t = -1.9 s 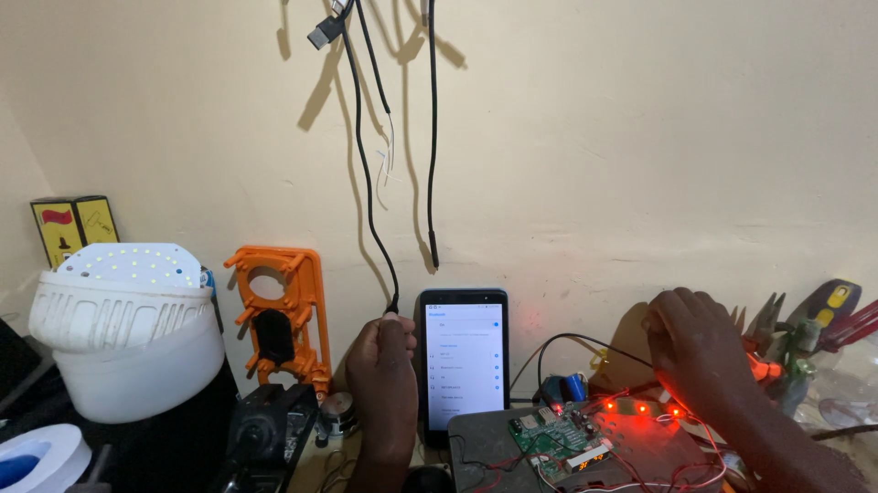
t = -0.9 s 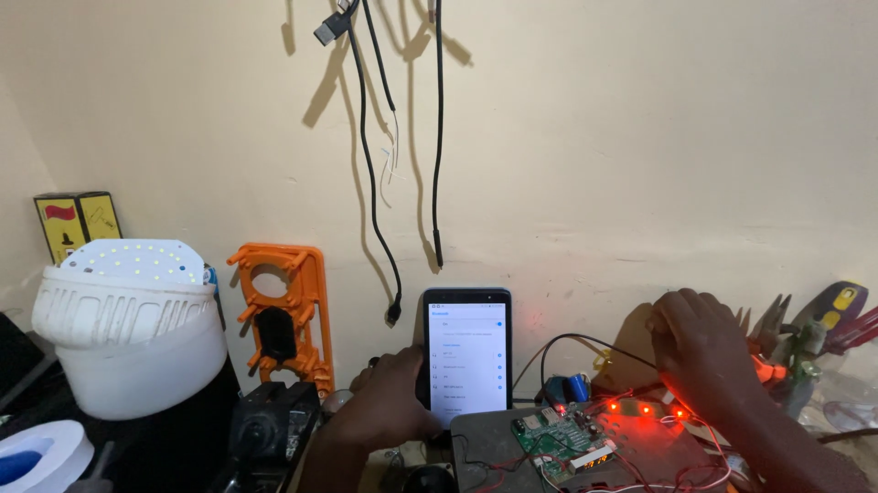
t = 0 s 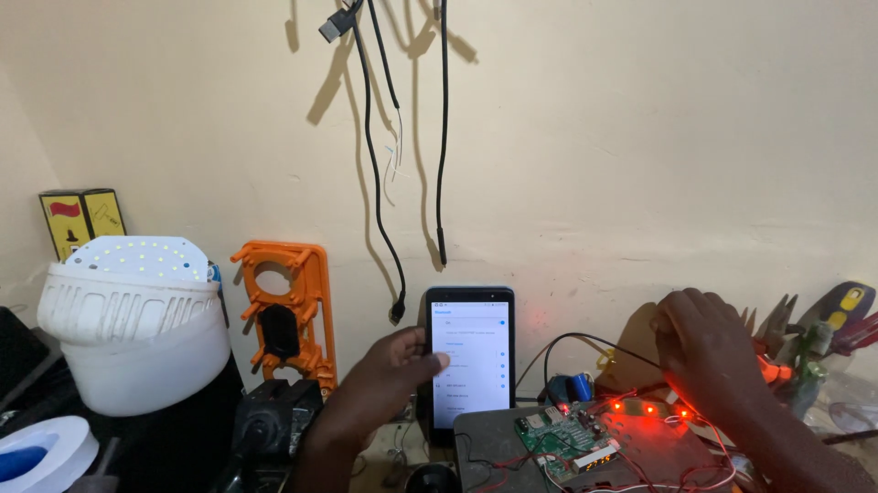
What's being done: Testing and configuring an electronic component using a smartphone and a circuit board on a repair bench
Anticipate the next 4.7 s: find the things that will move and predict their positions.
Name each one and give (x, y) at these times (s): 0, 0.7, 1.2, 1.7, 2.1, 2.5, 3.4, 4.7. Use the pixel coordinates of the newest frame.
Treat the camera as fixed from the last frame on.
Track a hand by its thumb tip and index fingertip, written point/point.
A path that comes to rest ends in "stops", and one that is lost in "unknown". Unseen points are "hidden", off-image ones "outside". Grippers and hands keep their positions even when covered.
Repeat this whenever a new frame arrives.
black smartphone: (471, 364) (460, 334) (462, 325) (465, 327) (463, 332) (468, 341) stops
left hand: (448, 352)/(451, 335) (409, 313)/(432, 310) (410, 308)/(416, 294) (410, 308)/(419, 293) (414, 311)/(428, 303) (420, 314)/(441, 308) stops
right hand: (670, 329)/(667, 330) (633, 332)/(635, 334) (509, 469)/(478, 419) (525, 453)/(504, 426) (526, 445)/(500, 408) (514, 396)/(491, 372) (500, 432)/(491, 425) (517, 428)/(500, 424)

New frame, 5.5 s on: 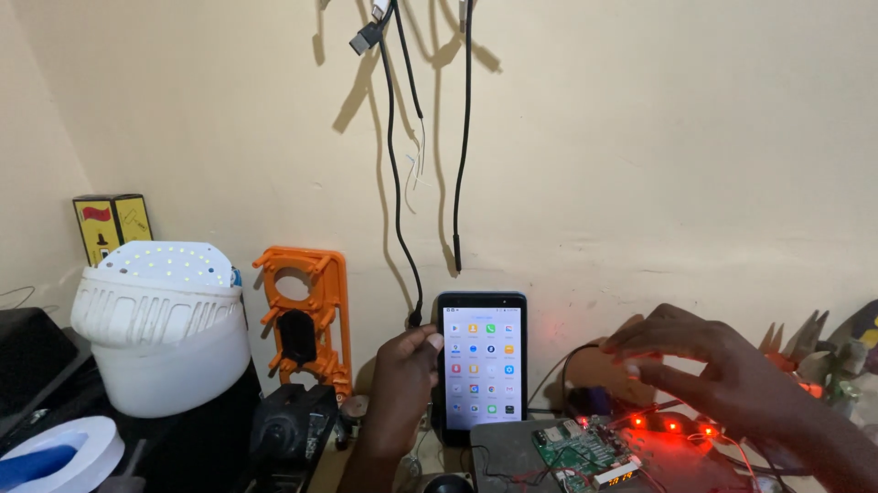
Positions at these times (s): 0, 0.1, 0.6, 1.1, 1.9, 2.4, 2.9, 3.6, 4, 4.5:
narrow green circuit strip with red LEDs: (672, 426) (672, 426) (672, 426) (672, 426) (672, 426) (672, 426) (688, 414) (705, 400) (728, 391) (636, 374)
left hand: (438, 339)/(459, 333) (437, 340)/(458, 337) (423, 337)/(442, 329) (421, 344)/(442, 331) (443, 332)/(432, 347) (415, 314)/(441, 314) (407, 315)/(436, 338) (383, 312)/(389, 327) (395, 309)/(404, 322) (563, 382)/(565, 377)
right hand: (634, 364)/(607, 358) (638, 363)/(619, 358) (667, 347)/(656, 342) (670, 340)/(673, 344) (668, 339)/(676, 348) (663, 341)/(680, 357) (697, 421)/(683, 418) (712, 417)/(711, 413) (739, 421)/(737, 406) (618, 391)/(611, 378)

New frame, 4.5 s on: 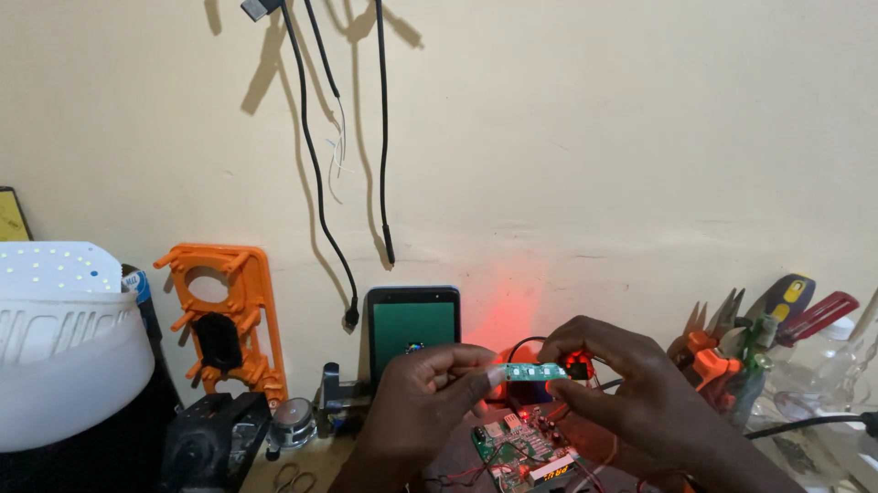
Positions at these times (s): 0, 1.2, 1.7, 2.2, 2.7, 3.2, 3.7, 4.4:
narrow green circuit strip with red LEDs: (532, 373) (534, 364) (531, 363) (533, 365) (552, 334) (549, 340) stops
left hand: (497, 374)/(501, 367) (497, 375)/(498, 366) (494, 371)/(496, 359) (495, 372)/(501, 362) (363, 298)/(377, 311) (369, 317)/(365, 322) (366, 327)/(376, 343) (399, 373)/(395, 338)
right hand: (550, 379)/(544, 367) (570, 357)/(571, 363) (566, 356)/(571, 363) (569, 355)/(576, 366) (591, 340)/(594, 345) (590, 345)/(592, 351) stops

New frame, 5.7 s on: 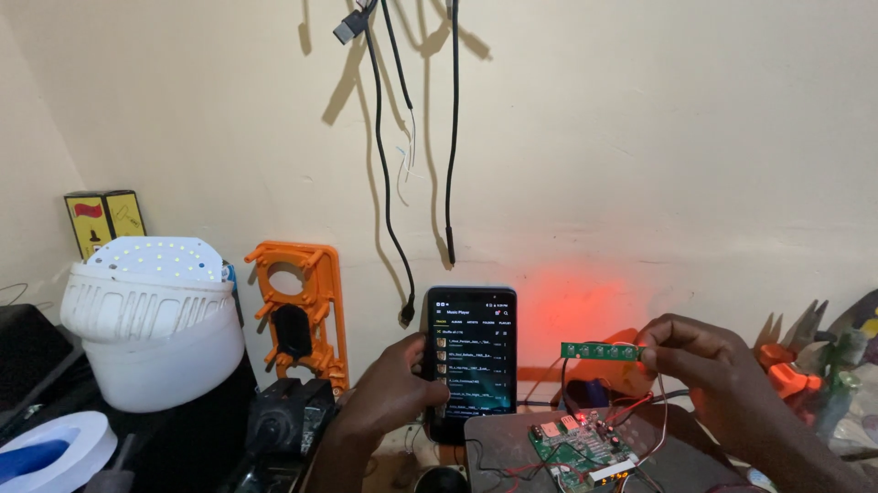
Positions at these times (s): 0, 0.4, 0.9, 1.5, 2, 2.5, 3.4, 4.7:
left hand: (447, 391)/(452, 343) (449, 391)/(452, 341) (455, 356)/(451, 333) (467, 358)/(448, 328) (416, 308)/(418, 328) (452, 309)/(457, 364) (551, 348)/(557, 359) (551, 349)/(558, 362)
right hand: (646, 357)/(645, 361) (646, 357)/(646, 363) (647, 358)/(645, 363) (646, 358)/(647, 364) (644, 358)/(646, 362) (642, 353)/(646, 360) (630, 359)/(631, 369) (636, 357)/(632, 376)

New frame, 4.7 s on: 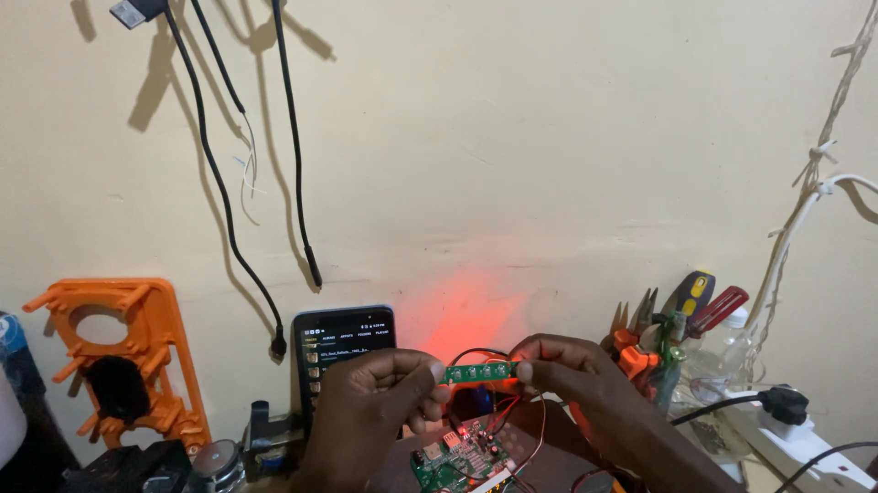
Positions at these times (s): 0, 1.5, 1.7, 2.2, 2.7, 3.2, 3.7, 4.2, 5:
left hand: (438, 367)/(446, 380) (443, 370)/(450, 385) (446, 371)/(452, 384) (454, 381)/(461, 382) (456, 382)/(462, 385) (457, 383)/(463, 387) (459, 381)/(463, 387) (455, 374)/(461, 381) (378, 346)/(394, 379)
right hand: (518, 364)/(516, 383) (523, 373)/(512, 382) (523, 373)/(518, 378) (523, 375)/(530, 384) (527, 380)/(534, 384) (529, 376)/(531, 379) (530, 378)/(533, 379) (531, 378)/(529, 376) (538, 374)/(540, 378)

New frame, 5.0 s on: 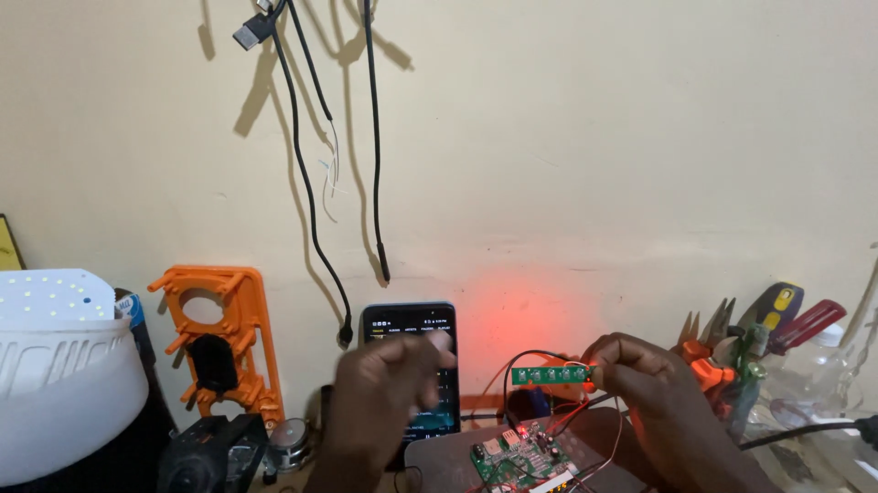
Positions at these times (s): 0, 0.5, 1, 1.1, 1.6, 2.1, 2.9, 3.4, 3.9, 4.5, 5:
narrow green circuit strip with red LEDs: (553, 375) (544, 388) (542, 389) (544, 392) (545, 391) (546, 392) (545, 394) (545, 395) (534, 373) (534, 380) (536, 384)
left hand: (439, 338)/(453, 371) (515, 410)/(516, 373) (509, 403)/(514, 377) (512, 406)/(517, 380) (510, 408)/(518, 383) (512, 407)/(516, 381) (511, 409)/(518, 386) (513, 411)/(517, 383) (494, 390)/(495, 365) (494, 394)/(497, 371) (495, 393)/(499, 372)
right hand: (596, 377)/(598, 381) (588, 382)/(589, 389) (584, 386)/(584, 390) (584, 389)/(590, 393) (582, 385)/(593, 398) (588, 384)/(590, 395) (590, 387)/(599, 398) (592, 391)/(601, 399) (586, 377)/(579, 362) (570, 390)/(550, 356) (566, 398)/(555, 380)

